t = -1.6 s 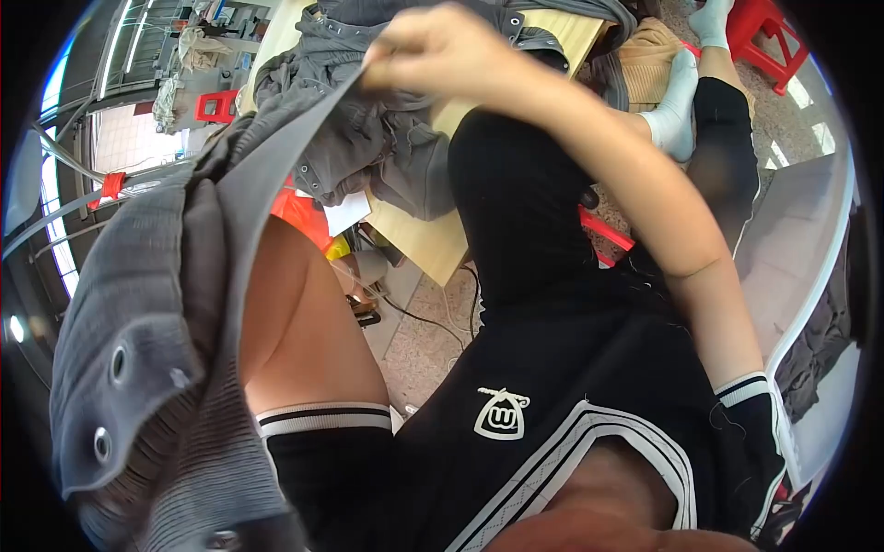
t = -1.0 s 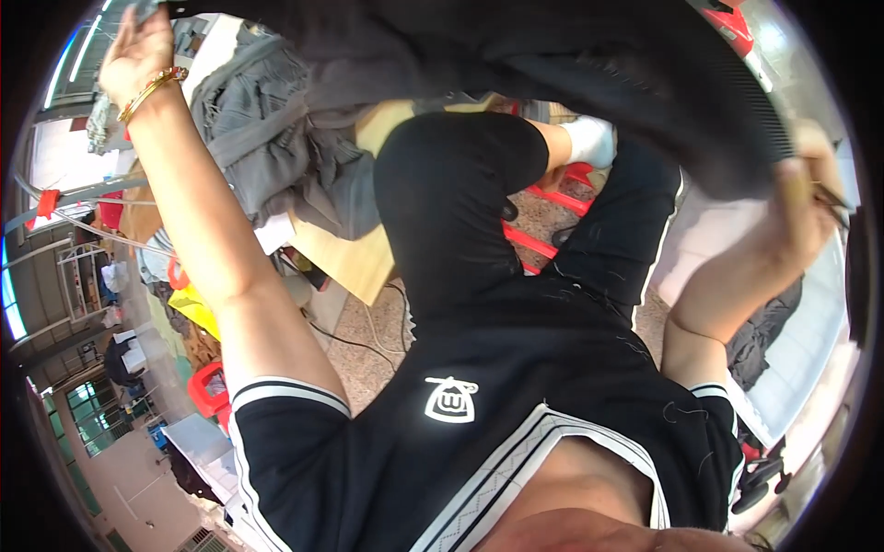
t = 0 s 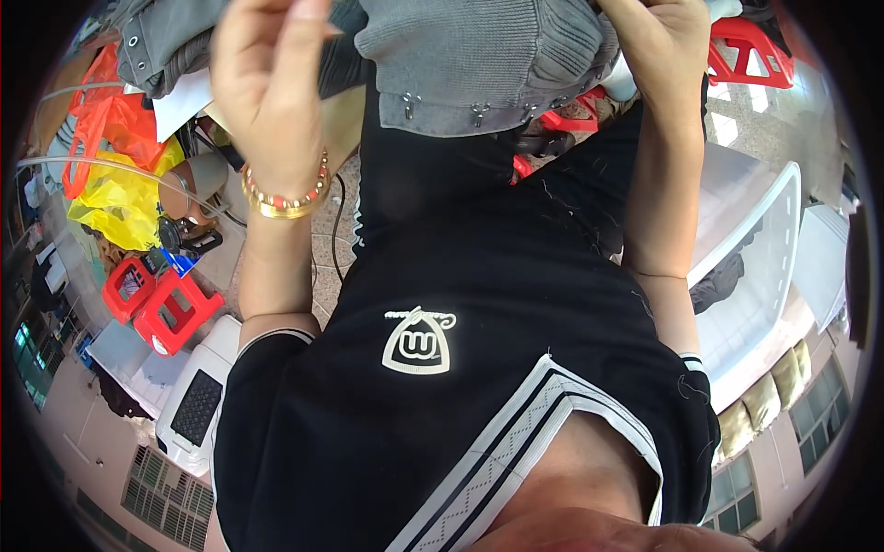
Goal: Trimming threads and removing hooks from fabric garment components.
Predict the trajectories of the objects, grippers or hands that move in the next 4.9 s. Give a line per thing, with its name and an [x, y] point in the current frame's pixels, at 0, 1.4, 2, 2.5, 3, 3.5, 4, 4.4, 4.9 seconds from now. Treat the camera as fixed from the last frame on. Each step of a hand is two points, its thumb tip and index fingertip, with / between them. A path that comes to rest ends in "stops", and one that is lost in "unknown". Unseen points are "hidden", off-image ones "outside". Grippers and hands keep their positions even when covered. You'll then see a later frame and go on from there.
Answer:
grey ribbed garment with metal hooks: [477, 62] [470, 19] [451, 3] [424, 7] [436, 2] [431, 2] [422, 5] stops
metal thread snips: hidden hidden [526, 35] [479, 33] [457, 31] [450, 26] [436, 27] stops
left hand: [312, 8]/outside [407, 62]/[404, 11] [407, 47]/[405, 13] [397, 37]/[388, 20] [397, 34]/[399, 8] [402, 42]/[393, 20] [441, 51]/[388, 26] [405, 23]/[398, 23] [409, 18]/[393, 19]
right hand: outside outside [532, 73]/outside [506, 39]/outside [512, 13]/outside [501, 13]/outside [511, 20]/outside [517, 18]/outside [565, 32]/outside

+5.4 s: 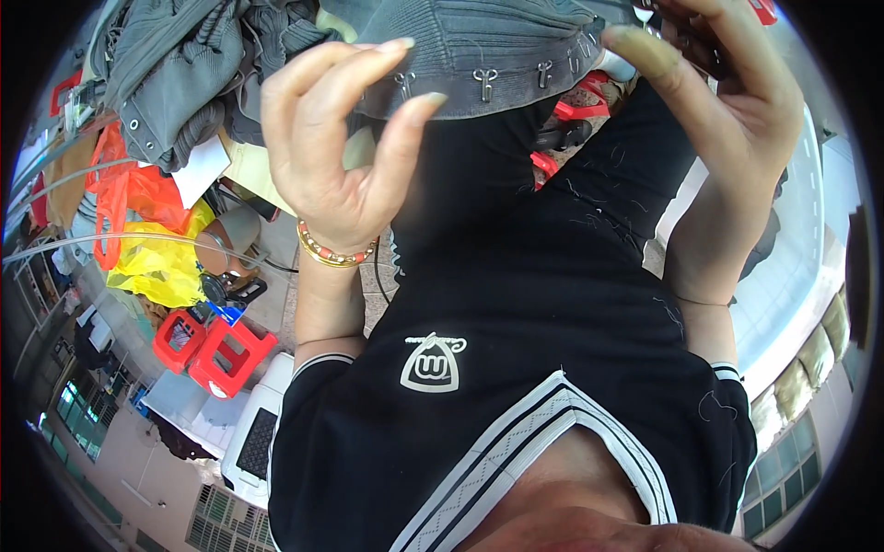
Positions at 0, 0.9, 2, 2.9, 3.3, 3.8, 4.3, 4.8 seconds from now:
grey ribbed garment with metal hooks: [477, 48] [475, 42] [479, 38] [530, 12] [531, 7] [525, 7] [477, 26] [440, 38]
metal thread snips: [646, 17] [545, 77] [557, 85] [591, 81] [594, 80] [607, 69] [623, 42] [577, 48]
left hand: [423, 93]/[395, 52] [434, 57]/[447, 19] [425, 61]/[428, 22] [509, 59]/[503, 45] [507, 53]/[500, 39] [501, 60]/[483, 43] [399, 100]/[368, 86] [329, 95]/[312, 89]
right hand: [608, 51]/outside [541, 102]/[530, 37] [554, 118]/[562, 49] [586, 96]/[598, 45] [587, 98]/[598, 45] [592, 80]/[606, 41] [581, 53]/[585, 7] [556, 81]/[562, 13]

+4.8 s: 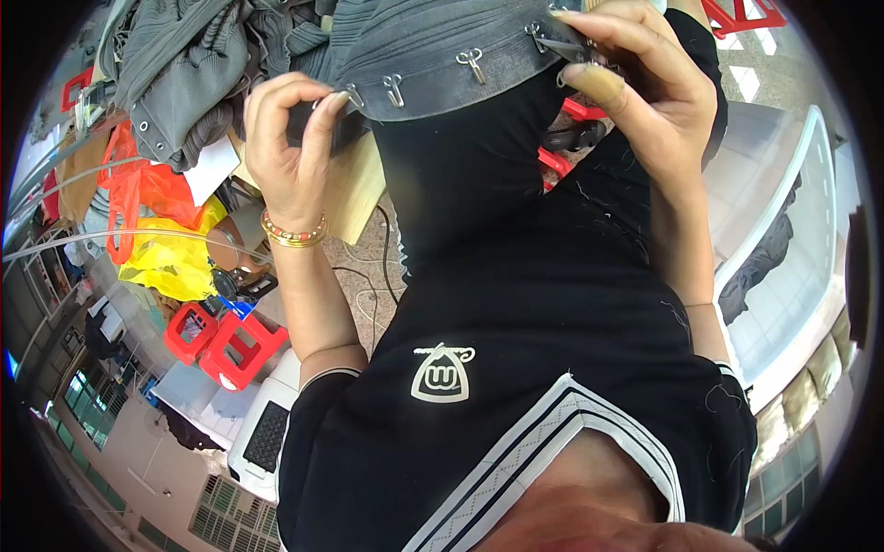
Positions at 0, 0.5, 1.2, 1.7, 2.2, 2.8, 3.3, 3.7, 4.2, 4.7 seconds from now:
grey ribbed garment with metal hooks: [442, 41] [458, 30] [448, 26] [437, 38] [448, 29] [403, 30] [408, 22] [442, 58] [456, 49] [427, 57]
metal thread snips: [580, 50] [581, 65] [527, 61] [554, 49] [622, 7] outside [656, 39] [622, 158] [607, 130] [523, 80]
left hand: [336, 98]/[318, 92] [428, 87]/[413, 51] [410, 66]/[403, 58] [335, 69]/[330, 46] [317, 85]/[319, 77] [294, 113]/[299, 108] [256, 111]/[261, 103] [276, 85]/[271, 82] [410, 92]/[387, 57] [404, 94]/[386, 84]
right hand: [559, 84]/[564, 13] [569, 97]/[568, 34] [538, 96]/[515, 14] [546, 83]/[538, 10] [642, 53]/[656, 5] outside [641, 30]/[633, 5] [610, 154]/[612, 126] [578, 155]/[572, 78] [533, 112]/[502, 40]

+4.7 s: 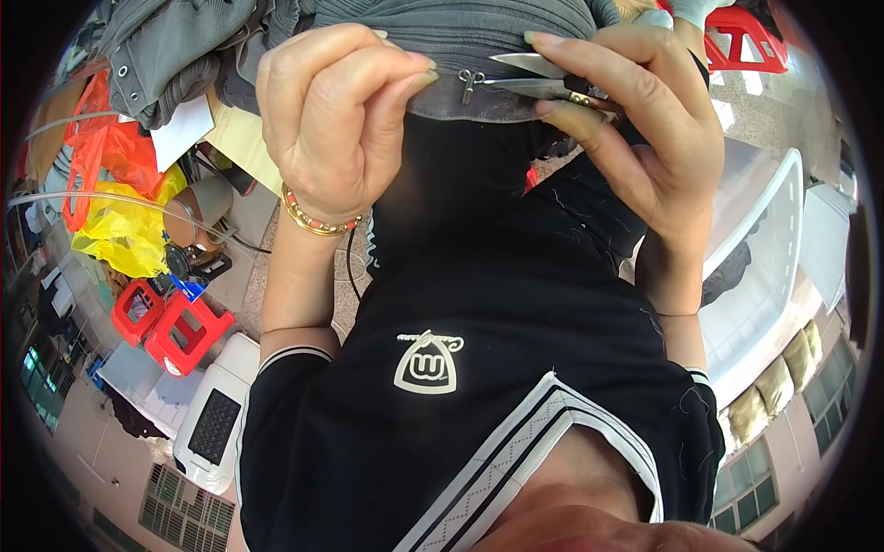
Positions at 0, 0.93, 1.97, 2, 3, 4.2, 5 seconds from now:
grey ribbed garment with metal hooks: [463, 39] [450, 37] [426, 33] [425, 34] [506, 39] [528, 44] [480, 23]
metal thread snips: [555, 83] [509, 83] [495, 53] [493, 54] [620, 95] hidden [624, 84]
left hand: [426, 71]/[415, 56] [412, 71]/[408, 58] [332, 60]/[353, 37] [330, 59]/[351, 36] [479, 79]/[492, 63] [378, 3]/outside [365, 29]/[342, 7]
right hand: [553, 115]/[550, 41] [525, 83]/[564, 73] [519, 79]/[510, 15] [519, 76]/[506, 12] [614, 123]/[634, 64] [647, 94]/[670, 48] [602, 107]/[624, 57]

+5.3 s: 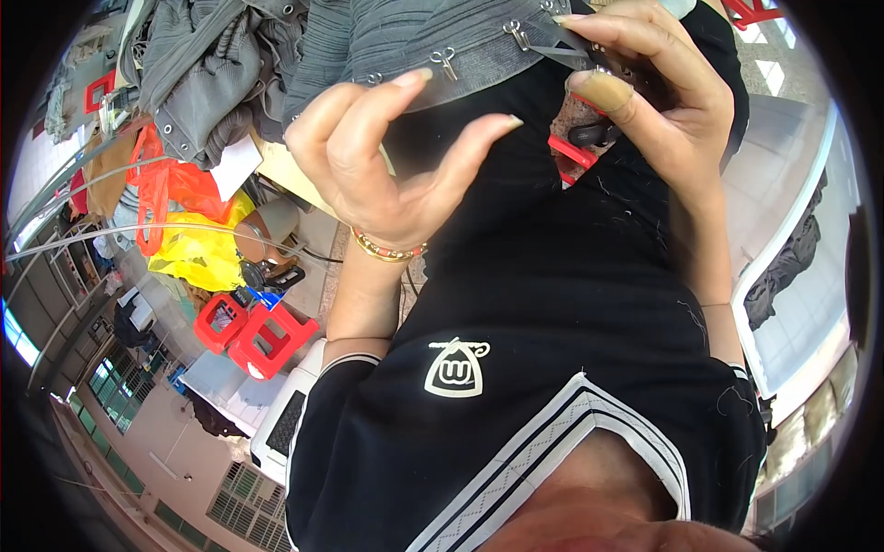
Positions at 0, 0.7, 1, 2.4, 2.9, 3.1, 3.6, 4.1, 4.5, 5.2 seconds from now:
grey ribbed garment with metal hooks: [428, 36] [420, 32] [430, 15] outside outside outside outside [435, 20] [433, 37] [476, 54]
metal thread snips: [583, 54] [526, 49] [528, 49] [595, 45] [599, 57] [589, 53] outside outside outside [610, 3]
left hand: [498, 118]/[415, 76] [423, 79]/[399, 72] [424, 63]/[407, 52] [475, 59]/[466, 44] [509, 53]/[480, 48] [502, 50]/[473, 47] [421, 87]/[389, 52] [348, 123]/[331, 108] [358, 120]/[336, 103] [342, 107]/[333, 82]
right hand: [569, 86]/[571, 24] [538, 87]/[519, 9] [537, 82]/[512, 2] [603, 85]/[601, 20] [592, 82]/[597, 14] [587, 75]/[588, 18] [620, 35]/outside outside outside [662, 90]/[663, 78]

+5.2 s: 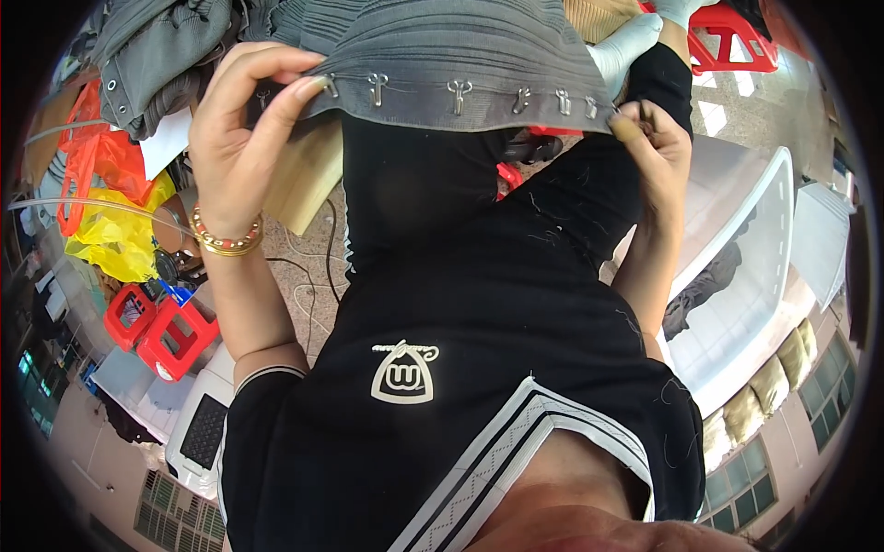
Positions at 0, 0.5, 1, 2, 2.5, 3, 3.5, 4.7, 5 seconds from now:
grey ribbed garment with metal hooks: [456, 58] [472, 57] [437, 46] [423, 46] [441, 47] stops
metal thread snips: [599, 39] [613, 88] [555, 85] [533, 102] [589, 84] [592, 84] [589, 87] [586, 90] [576, 90]
left hand: [304, 86]/[303, 56] [410, 112]/[411, 61] [387, 80]/[391, 69] [432, 114]/[435, 105] [470, 213]/[477, 210] [439, 127]/[425, 40] [397, 138]/[385, 119] [448, 77]/[469, 62] [443, 64]/[450, 57]
right hand: [618, 123]/[621, 113] [607, 110]/[610, 70] [536, 117]/[561, 42] [531, 133]/[529, 59] [563, 114]/[585, 45] [569, 108]/[591, 50] [563, 115]/[586, 46] [569, 116]/[591, 58] [564, 121]/[580, 63]

